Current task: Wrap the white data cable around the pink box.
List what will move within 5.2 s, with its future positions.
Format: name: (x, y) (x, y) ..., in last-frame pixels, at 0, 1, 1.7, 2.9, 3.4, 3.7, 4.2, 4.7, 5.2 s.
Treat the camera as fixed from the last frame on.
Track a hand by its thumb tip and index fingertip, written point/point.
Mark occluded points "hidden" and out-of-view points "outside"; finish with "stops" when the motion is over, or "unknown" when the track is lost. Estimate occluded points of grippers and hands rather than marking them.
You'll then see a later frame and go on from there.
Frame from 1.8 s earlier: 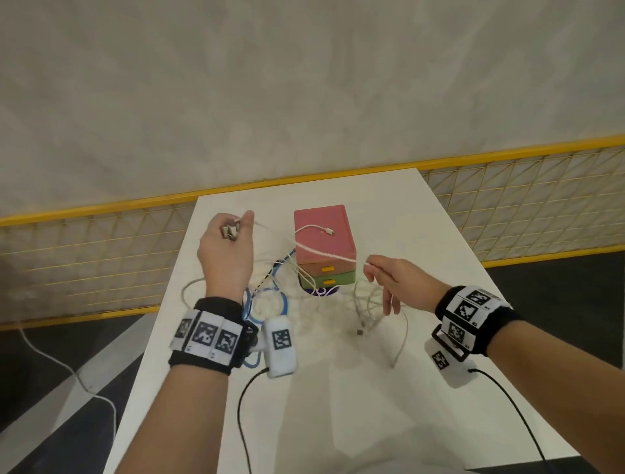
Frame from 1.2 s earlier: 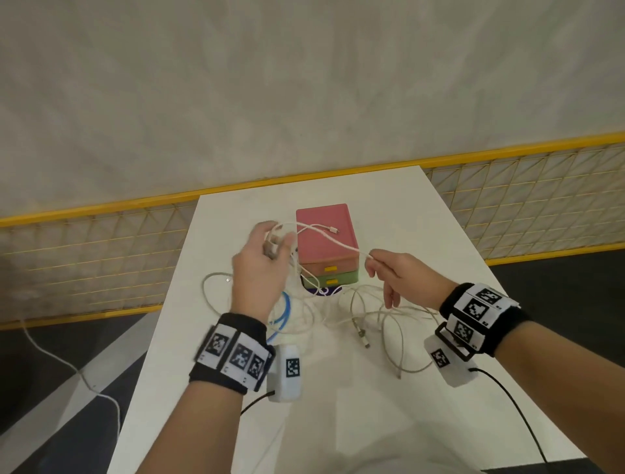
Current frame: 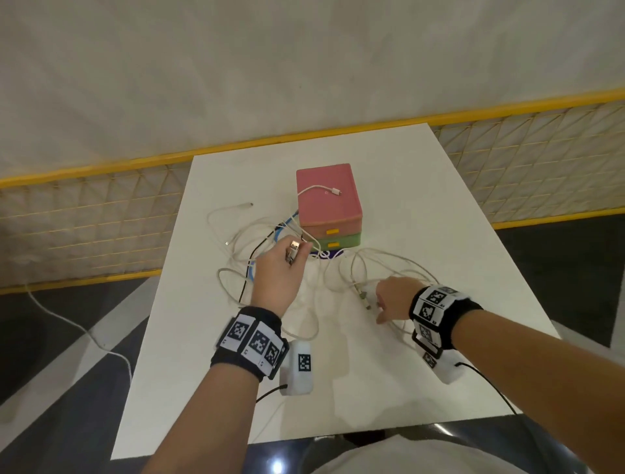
bundle of white, blue and black data cables: (278, 262) (302, 259) (308, 259) (283, 240) (296, 242) (299, 244) (283, 246) (281, 247) (274, 257)
left hand: (308, 241)/(303, 252) (342, 222)/(341, 233) (309, 218)/(300, 231) (260, 168)/(254, 178) (325, 200)/(314, 216) (337, 215)/(326, 181) (273, 187)/(264, 201) (326, 231)/(325, 233) (322, 238)/(323, 239)
right hand: (376, 320)/(385, 305) (344, 272)/(342, 292) (381, 233)/(383, 252) (381, 247)/(381, 265) (375, 253)/(373, 265) (375, 245)/(371, 261) (388, 252)/(385, 266) (393, 271)/(395, 281) (379, 282)/(385, 281)

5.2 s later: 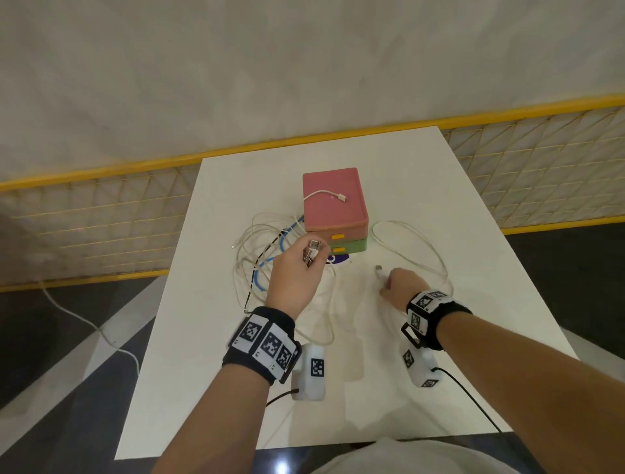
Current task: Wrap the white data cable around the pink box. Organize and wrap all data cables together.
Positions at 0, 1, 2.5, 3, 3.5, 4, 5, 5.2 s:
bundle of white, blue and black data cables: (278, 262) (318, 239) (327, 260) (331, 271) (347, 234) (345, 241) (346, 241) (324, 230)
left hand: (327, 245)/(328, 246) (361, 209)/(359, 202) (358, 181)/(345, 199) (355, 201)/(353, 198) (311, 174)/(317, 177) (325, 156)/(326, 155) (329, 185)/(319, 194) (283, 148)/(286, 163)
right hand: (385, 289)/(391, 288) (326, 280)/(327, 210) (309, 237)/(307, 203) (330, 224)/(336, 246) (366, 267)/(362, 252) (332, 220)/(324, 203) (385, 249)/(370, 240) (428, 267)/(411, 234)

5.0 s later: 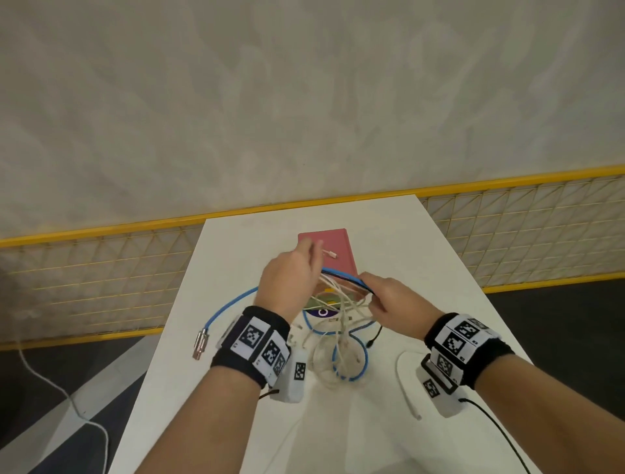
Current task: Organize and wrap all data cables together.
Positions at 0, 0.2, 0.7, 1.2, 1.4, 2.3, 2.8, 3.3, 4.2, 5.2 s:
bundle of white, blue and black data cables: (337, 291) (318, 280) (323, 279) (327, 275) (313, 262) (333, 254) (309, 240) (318, 254) (317, 217) (304, 220)
left hand: (321, 242)/(313, 250) (285, 213)/(286, 224) (290, 218)/(292, 220) (292, 216)/(293, 215) (265, 205)/(272, 204) (309, 230)/(286, 268) (288, 210)/(277, 252) (339, 236)/(320, 216) (269, 189)/(264, 225) (251, 182)/(257, 219)
right hand: (372, 300)/(358, 291) (413, 317)/(395, 288) (328, 291)/(321, 284) (303, 284)/(311, 223) (323, 276)/(318, 275) (347, 263)/(352, 261) (310, 247)/(307, 238) (315, 252)/(306, 250) (378, 261)/(387, 261) (403, 269)/(403, 233)

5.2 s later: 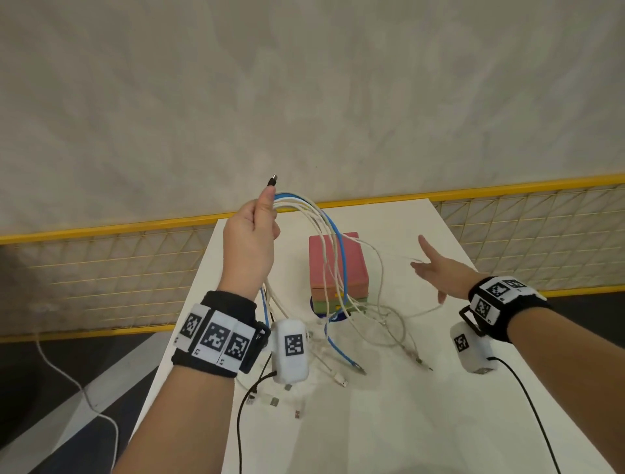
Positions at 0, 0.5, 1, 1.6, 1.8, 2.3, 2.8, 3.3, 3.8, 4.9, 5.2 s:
bundle of white, blue and black data cables: (317, 225) (344, 254) (333, 249) (312, 189) (315, 192) (341, 211) (276, 184) (299, 182) (291, 176) (372, 235) (370, 297)
left hand: (265, 185)/(271, 222) (329, 222)/(325, 251) (338, 244)/(325, 255) (283, 156)/(285, 187) (285, 166)/(289, 195) (328, 192)/(322, 219) (225, 147)/(239, 171) (259, 156)/(270, 184) (240, 155)/(256, 181) (355, 258)/(355, 258) (367, 260)/(363, 260)
right hand: (416, 275)/(417, 239) (329, 248)/(319, 196) (331, 249)/(313, 172) (395, 315)/(394, 318) (404, 301)/(403, 303) (345, 269)/(340, 220) (402, 306)/(404, 312) (419, 299)/(420, 308) (416, 274)/(422, 282) (389, 223)/(381, 185) (383, 262)/(350, 223)

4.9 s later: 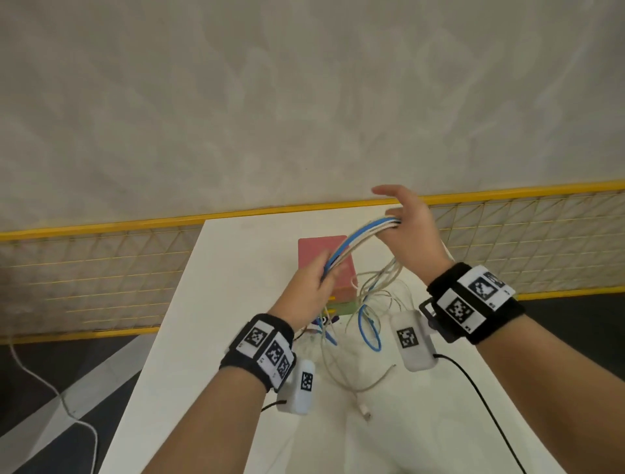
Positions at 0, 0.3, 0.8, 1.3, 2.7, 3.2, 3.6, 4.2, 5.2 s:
bundle of white, blue and black data cables: (361, 239) (359, 302) (378, 274) (373, 309) (373, 327) (370, 331) (376, 310) (386, 294) (335, 274)
left hand: (344, 263)/(345, 263) (356, 265)/(352, 265) (304, 293)/(314, 284) (325, 287)/(320, 293) (359, 227)/(356, 244) (369, 235)/(358, 247) (300, 213)/(310, 239) (331, 230)/(327, 254) (289, 211)/(304, 229)
right hand: (378, 228)/(371, 190) (372, 268)/(340, 227) (413, 277)/(395, 248) (381, 282)/(367, 281) (326, 286)/(328, 284) (328, 277)/(328, 251) (347, 272)/(348, 285) (372, 249)/(374, 266) (344, 283)/(354, 295)

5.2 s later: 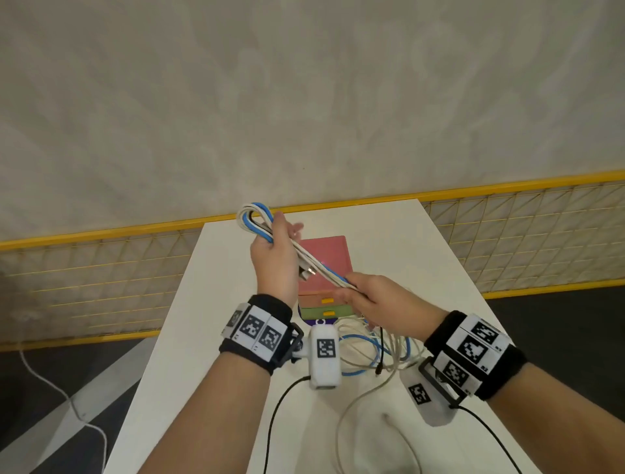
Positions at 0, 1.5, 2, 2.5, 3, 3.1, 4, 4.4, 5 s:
bundle of white, blue and black data cables: (327, 279) (330, 287) (309, 271) (292, 277) (330, 303) (326, 299) (302, 267) (296, 275) (278, 268)
left hand: (279, 215)/(294, 234) (360, 260)/(347, 294) (301, 223)/(310, 250) (316, 231)/(306, 264) (356, 302)/(344, 307) (348, 292)/(343, 298) (316, 240)/(315, 250) (293, 234)/(293, 254) (299, 230)/(290, 251)
right hand: (337, 288)/(348, 299) (346, 281)/(349, 290) (349, 313)/(348, 291) (347, 309)/(336, 309) (361, 268)/(347, 247) (356, 269)/(348, 258) (333, 306)/(321, 273) (375, 343)/(363, 305) (332, 316)/(319, 312)

